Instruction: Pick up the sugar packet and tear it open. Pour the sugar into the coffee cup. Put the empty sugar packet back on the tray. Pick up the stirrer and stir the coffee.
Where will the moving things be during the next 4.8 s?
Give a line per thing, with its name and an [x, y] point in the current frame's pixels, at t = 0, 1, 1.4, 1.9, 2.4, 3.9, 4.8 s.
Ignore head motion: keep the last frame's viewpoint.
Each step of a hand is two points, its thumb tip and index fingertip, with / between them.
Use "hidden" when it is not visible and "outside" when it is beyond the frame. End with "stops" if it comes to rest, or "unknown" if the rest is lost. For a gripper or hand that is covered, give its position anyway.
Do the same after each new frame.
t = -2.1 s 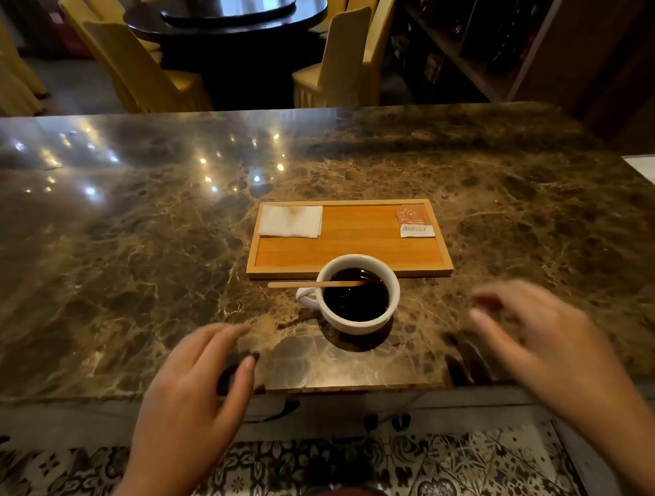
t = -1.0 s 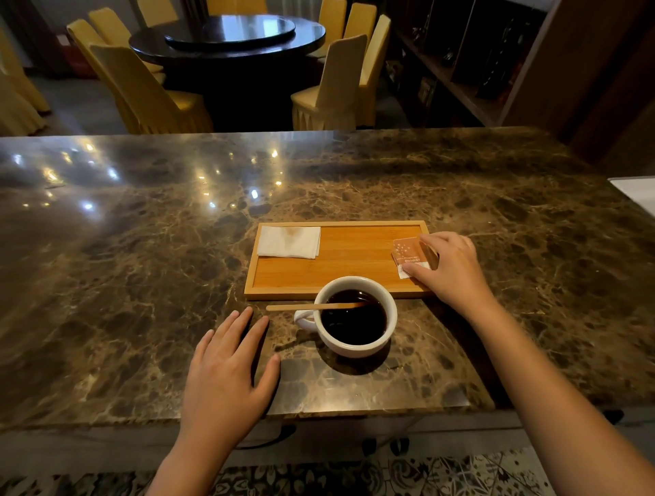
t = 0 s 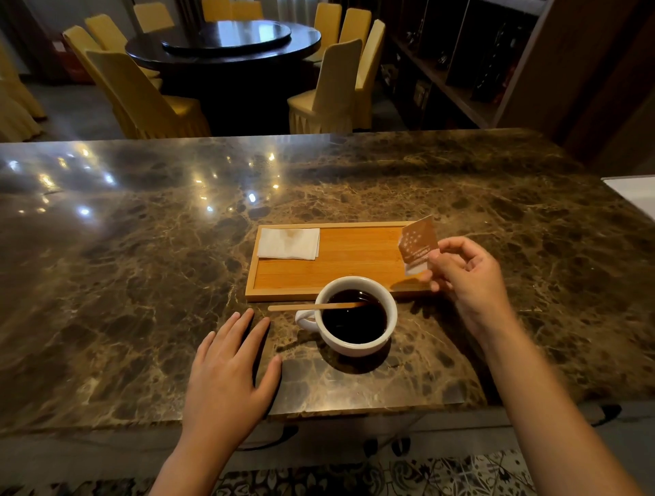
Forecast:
orange and white sugar packet: [419, 244] [379, 283] [382, 280] [421, 231] [410, 236] [405, 246] [405, 246]
wooden stirrer: [317, 307] [317, 307] [317, 307] [317, 307] [317, 307] hidden [380, 286]
right hand: [428, 253]/[431, 247] [395, 269]/[382, 263] [401, 269]/[393, 262] [433, 241]/[434, 235] [427, 240]/[429, 242] [295, 301]/[290, 299] [389, 280]/[384, 272]

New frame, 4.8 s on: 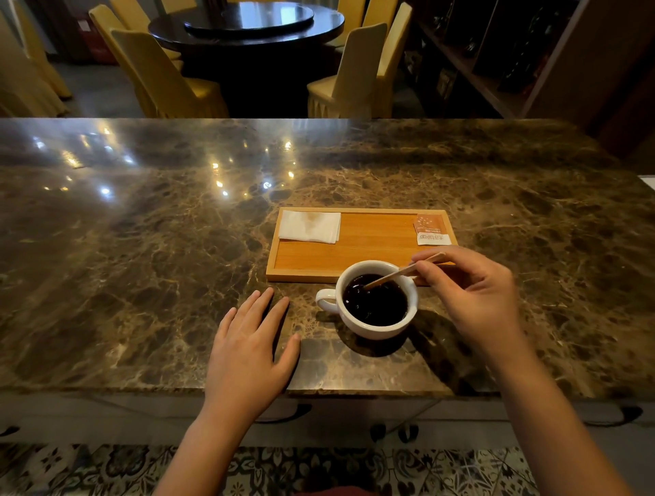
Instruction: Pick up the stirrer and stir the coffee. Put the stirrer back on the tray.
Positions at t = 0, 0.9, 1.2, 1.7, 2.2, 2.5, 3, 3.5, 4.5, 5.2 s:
wooden stirrer: [403, 271] [415, 274] [421, 289] [412, 279] [408, 297] [410, 274] [413, 291] [438, 259] hidden [297, 232]
right hand: [415, 263]/[410, 256] [427, 266]/[413, 266] [428, 276]/[415, 279] [427, 270]/[413, 271] [417, 277]/[406, 280] [428, 261]/[415, 259] [430, 267]/[424, 259] [458, 234]/[452, 230] [306, 214]/[302, 209] [300, 253]/[301, 243]

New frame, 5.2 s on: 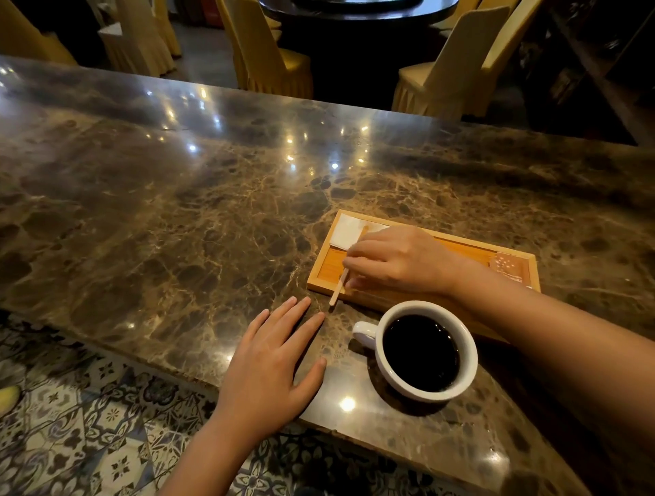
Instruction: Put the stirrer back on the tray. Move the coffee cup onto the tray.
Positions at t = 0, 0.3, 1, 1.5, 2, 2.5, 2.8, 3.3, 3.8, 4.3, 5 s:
wooden stirrer: [347, 267] [368, 294] stops
white coffee cup: [425, 352] [425, 352] [425, 352] [425, 352] [425, 356] [419, 341] [437, 305] [463, 246] stops
left hand: [325, 356]/[324, 311] [324, 357]/[323, 311] [326, 360]/[322, 313] [361, 332]/[374, 301] [373, 340]/[377, 363] [365, 321]/[376, 341] [376, 277]/[388, 303] [410, 232]/[419, 245] [410, 227]/[417, 241] [410, 232]/[418, 244] [412, 228]/[413, 235]
right hand: [348, 272]/[351, 259] [424, 275]/[427, 262] [514, 408]/[525, 381] stops

